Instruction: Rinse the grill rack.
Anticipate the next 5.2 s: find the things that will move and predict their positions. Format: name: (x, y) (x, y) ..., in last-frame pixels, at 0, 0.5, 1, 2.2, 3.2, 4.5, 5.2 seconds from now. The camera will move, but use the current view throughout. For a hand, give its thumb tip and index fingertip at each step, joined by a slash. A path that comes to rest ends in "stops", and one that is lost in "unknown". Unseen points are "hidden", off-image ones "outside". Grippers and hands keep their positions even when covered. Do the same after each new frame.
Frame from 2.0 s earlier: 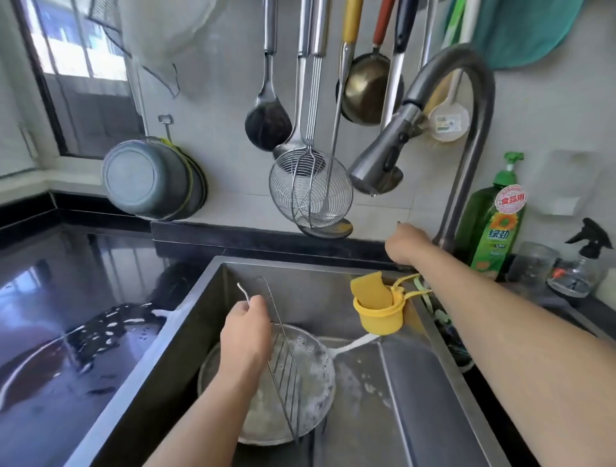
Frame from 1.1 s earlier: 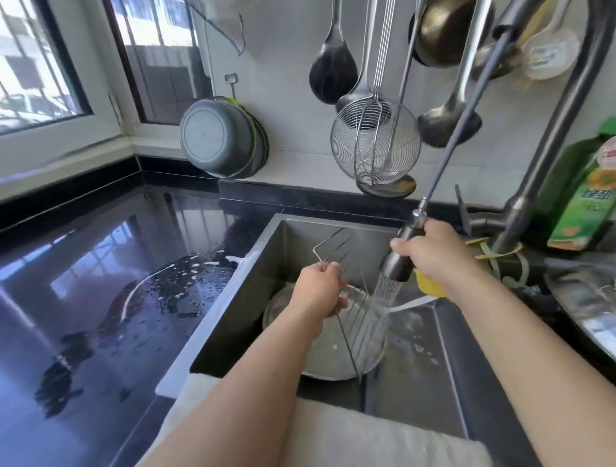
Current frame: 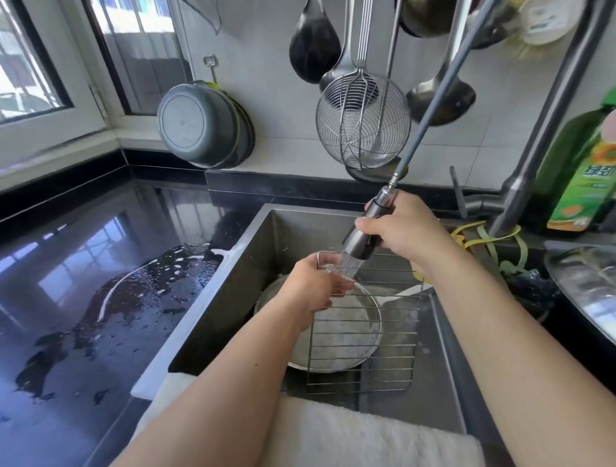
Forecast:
rectangular wire grill rack: (364, 327) (360, 322) (347, 297) (346, 287) (391, 333) (342, 296) (319, 251)
pull-out faucet spray head: (369, 229) (422, 229) (431, 249) (417, 239) (360, 232) (419, 202) (410, 234)
left hand: (339, 275)/(344, 264) (329, 269)/(334, 263) (302, 250)/(307, 244) (290, 251)/(294, 250) (320, 264)/(336, 262) (280, 240)/(291, 231) (270, 220)/(289, 221)
right hand: (354, 220)/(364, 209) (407, 225)/(417, 217) (417, 253)/(420, 241) (400, 242)/(411, 232) (346, 229)/(356, 218) (402, 204)/(419, 202) (389, 232)/(420, 241)

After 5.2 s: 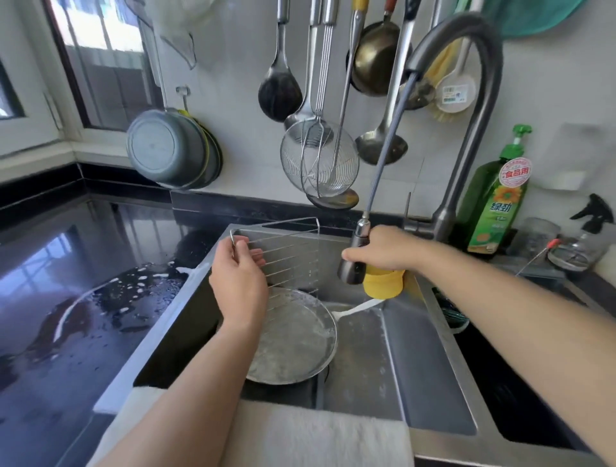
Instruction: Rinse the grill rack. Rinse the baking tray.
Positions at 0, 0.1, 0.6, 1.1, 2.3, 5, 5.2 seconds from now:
rectangular wire grill rack: (281, 270) (280, 261) (304, 247) outside (523, 304) hidden hidden
pull-out faucet spray head: (356, 255) (353, 257) (375, 122) stops
shiny shallow steel basin: (520, 325) (520, 325) (520, 325) (520, 325) (574, 297) (513, 312) (513, 312)
round steamer rack with orange-tipped legs: (548, 309) (548, 309) (548, 309) (548, 309) outside (540, 298) (540, 298)
left hand: (237, 241)/(255, 242) (245, 232)/(261, 239) (306, 159)/(322, 169) (582, 191)/(534, 139) (486, 290)/(499, 282) unknown
right hand: (341, 253)/(366, 261) (339, 254)/(365, 264) (387, 229)/(378, 185) outside outside (347, 352)/(346, 362) (345, 351)/(346, 360)

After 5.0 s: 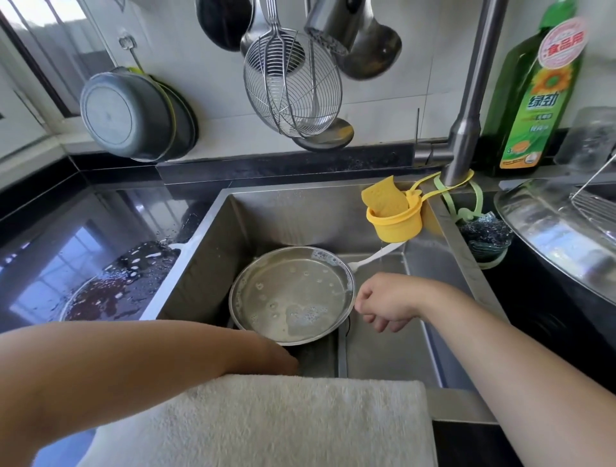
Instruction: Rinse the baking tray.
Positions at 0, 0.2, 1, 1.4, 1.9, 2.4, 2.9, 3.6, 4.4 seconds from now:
rectangular metal baking tray: hidden hidden (285, 334) (285, 276) (302, 263) (283, 278) (302, 264) (318, 291) (320, 294)
pull-out faucet spray head: (334, 21) (334, 21) (334, 21) (334, 21) (334, 21) (344, 1) (326, 201) (340, 196) (362, 188)
faucet lever handle: (417, 137) (417, 137) (417, 137) (417, 137) (402, 135) (396, 144) stops
right hand: (360, 306)/(360, 317) (358, 305)/(359, 314) (378, 270)/(375, 284) (396, 228)/(389, 216) (409, 165)/(412, 170) outside (310, 188)/(323, 182) (322, 207)/(334, 176) (344, 204)/(364, 173)

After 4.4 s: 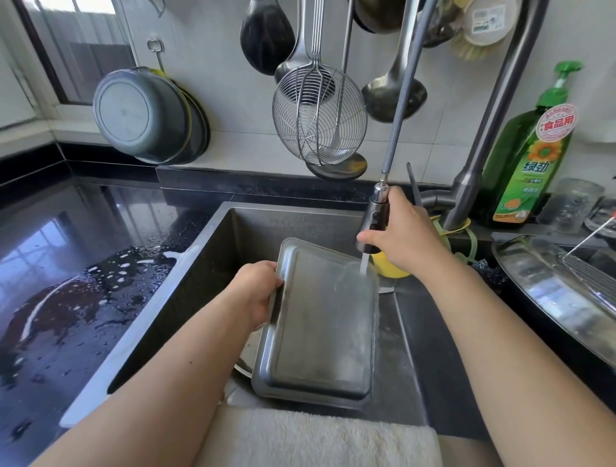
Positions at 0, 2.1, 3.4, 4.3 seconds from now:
rectangular metal baking tray: (320, 323) (289, 290) (321, 333) (308, 298)
pull-out faucet spray head: (373, 221) (362, 235) (334, 223) (337, 232)
left hand: (273, 288)/(292, 281) (233, 273)/(241, 266) (304, 268)/(309, 281) (274, 266)/(284, 254)
right hand: (355, 235)/(379, 208) (347, 245)/(353, 233) (314, 226)/(326, 208) (325, 238)/(328, 227)

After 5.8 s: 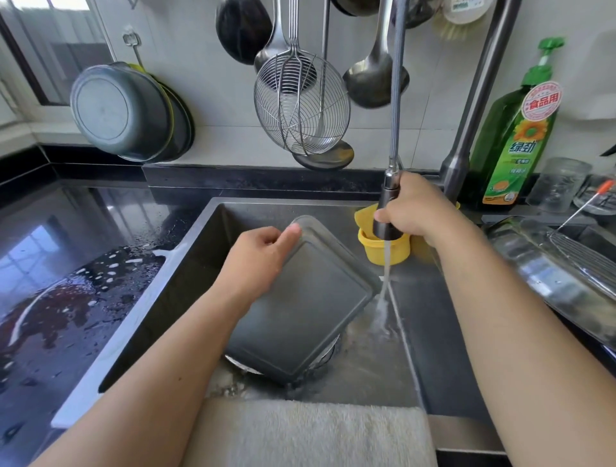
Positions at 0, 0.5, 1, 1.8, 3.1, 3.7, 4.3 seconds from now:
rectangular metal baking tray: (298, 300) (256, 306) (298, 296) (320, 325) (287, 309) (312, 273) (413, 273)
pull-out faucet spray head: (389, 207) (383, 212) (338, 224) (359, 205) (370, 27) stops
faucet lever handle: (402, 170) (402, 170) (402, 170) (402, 170) (397, 154) (413, 167) (413, 167)
round steamer rack with orange-tipped legs: (587, 260) (587, 260) (587, 260) (587, 260) (587, 260) (587, 260) outside
left hand: (295, 220)/(283, 259) (248, 231)/(232, 237) (250, 269)/(253, 243) (279, 276)/(283, 263) (268, 243)/(283, 232) (293, 231)/(317, 223) (397, 231)/(380, 233)
right hand: (373, 214)/(381, 196) (365, 217)/(372, 201) (323, 232)/(324, 215) (341, 209)/(353, 192) (381, 195)/(361, 192) (471, 188)/(467, 176) outside

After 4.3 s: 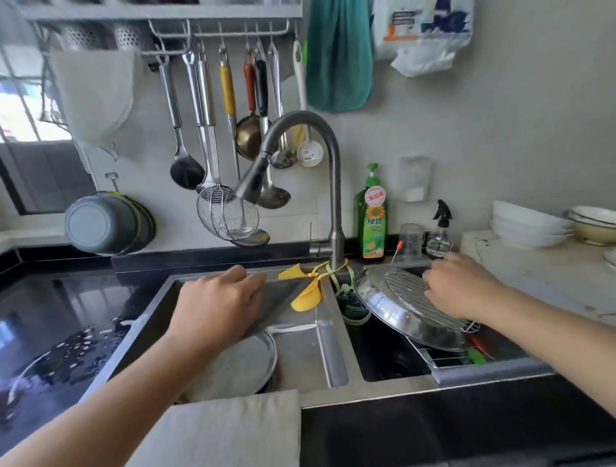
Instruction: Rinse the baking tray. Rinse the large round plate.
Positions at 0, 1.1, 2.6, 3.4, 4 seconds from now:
rectangular metal baking tray: (269, 303) (306, 277) hidden hidden hidden
large round steel plate: (231, 368) (231, 368) (231, 368) (228, 366) (236, 343)
shiny shallow steel basin: (409, 308) (409, 308) (391, 296) (405, 295) (405, 295)
round steamer rack with orange-tipped legs: (430, 300) (427, 296) (443, 298) (374, 283) (374, 283)
left hand: (254, 283)/(255, 286) (273, 256)/(282, 252) (314, 330)/(318, 336) (180, 392)/(172, 403) (190, 334)/(193, 341)
right hand: (424, 287)/(430, 285) (432, 299)/(437, 271) (393, 320)/(412, 296) (291, 318)/(287, 325) (292, 317)/(295, 323)

